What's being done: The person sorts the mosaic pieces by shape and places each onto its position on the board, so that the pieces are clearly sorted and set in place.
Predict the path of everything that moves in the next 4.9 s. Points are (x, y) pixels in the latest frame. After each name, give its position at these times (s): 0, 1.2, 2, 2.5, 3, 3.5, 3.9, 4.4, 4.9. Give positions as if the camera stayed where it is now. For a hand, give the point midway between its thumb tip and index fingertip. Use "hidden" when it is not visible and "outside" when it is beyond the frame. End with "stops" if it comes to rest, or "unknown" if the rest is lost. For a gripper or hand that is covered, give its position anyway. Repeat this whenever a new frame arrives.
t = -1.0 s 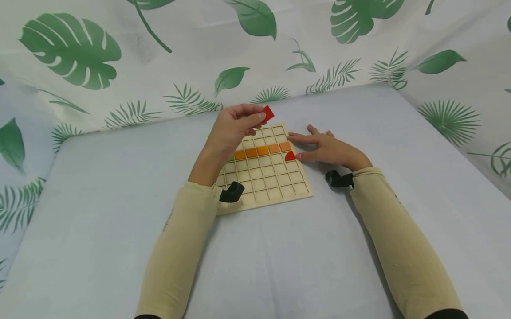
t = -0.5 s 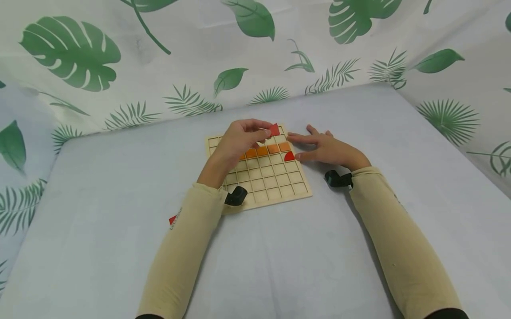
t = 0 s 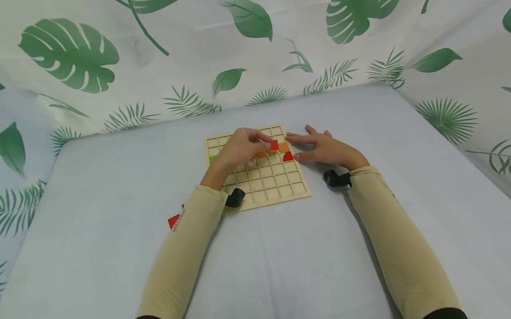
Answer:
red quarter-circle mosaic piece: (273, 145) (277, 158) stops
left hand: (279, 145) (282, 156) (283, 156) (284, 151) (279, 125) (274, 116) (253, 133) (234, 144) (226, 159)

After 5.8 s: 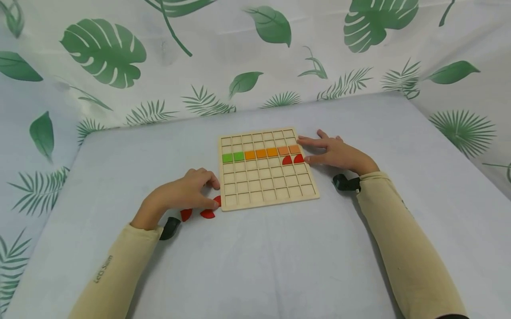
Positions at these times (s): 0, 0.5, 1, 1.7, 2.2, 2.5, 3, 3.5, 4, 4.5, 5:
red quarter-circle mosaic piece: (217, 201) (213, 191) (211, 186) (208, 173) (213, 151) (224, 140) (236, 125) (250, 119) (258, 122) (264, 129) (271, 137)
left hand: (226, 198) (223, 193) (221, 187) (218, 172) (222, 151) (232, 140) (243, 124) (257, 119) (264, 123) (271, 130) (277, 137)

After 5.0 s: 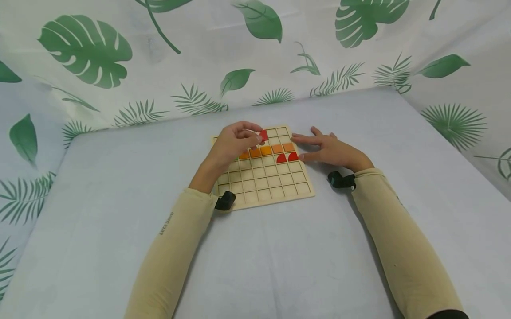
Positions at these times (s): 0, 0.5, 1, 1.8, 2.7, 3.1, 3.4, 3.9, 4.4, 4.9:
red quarter-circle mosaic piece: (263, 136) (268, 143) (269, 150) (268, 159) stops
left hand: (270, 135) (275, 142) (276, 150) (276, 156) (278, 158) (278, 158) (277, 157) (279, 147) (273, 138) (249, 142)

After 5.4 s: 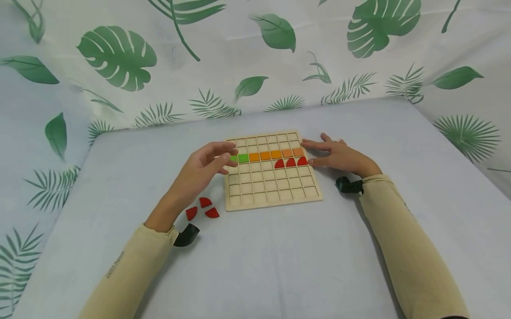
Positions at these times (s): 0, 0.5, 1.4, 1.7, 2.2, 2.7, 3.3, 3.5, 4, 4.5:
red quarter-circle mosaic piece: (205, 202) (205, 202) (207, 201) (206, 197) (206, 192) (205, 188) (202, 185) (201, 183) (201, 180) (208, 170)
left hand: (242, 152) (236, 163) (219, 195) (216, 193) (215, 193) (214, 190) (213, 189) (214, 187) (212, 178) (215, 171)

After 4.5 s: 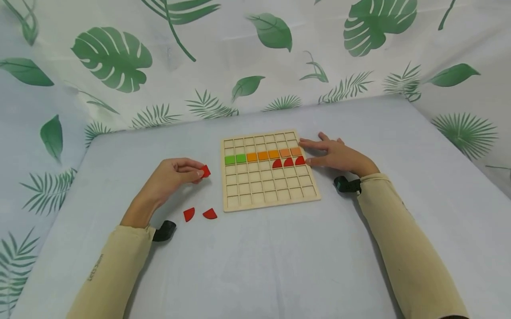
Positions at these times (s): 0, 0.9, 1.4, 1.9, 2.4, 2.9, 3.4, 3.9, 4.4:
red quarter-circle mosaic piece: (204, 171) (211, 149) (222, 136) (234, 129) (244, 134) (252, 135) (257, 145) (262, 155) (264, 162)
left hand: (212, 171) (220, 149) (230, 137) (242, 129) (251, 134) (259, 136) (264, 145) (268, 154) (271, 160)

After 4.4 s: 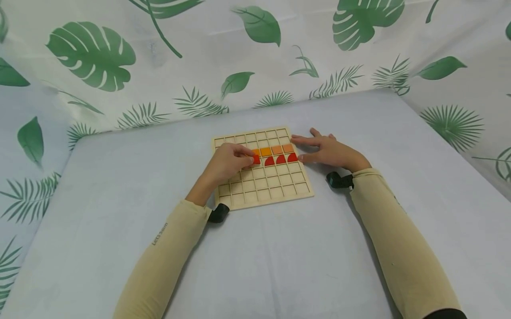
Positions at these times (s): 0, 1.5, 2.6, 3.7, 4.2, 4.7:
left hand: (262, 158) (266, 161) (264, 159) (234, 141) (216, 159) (214, 181)

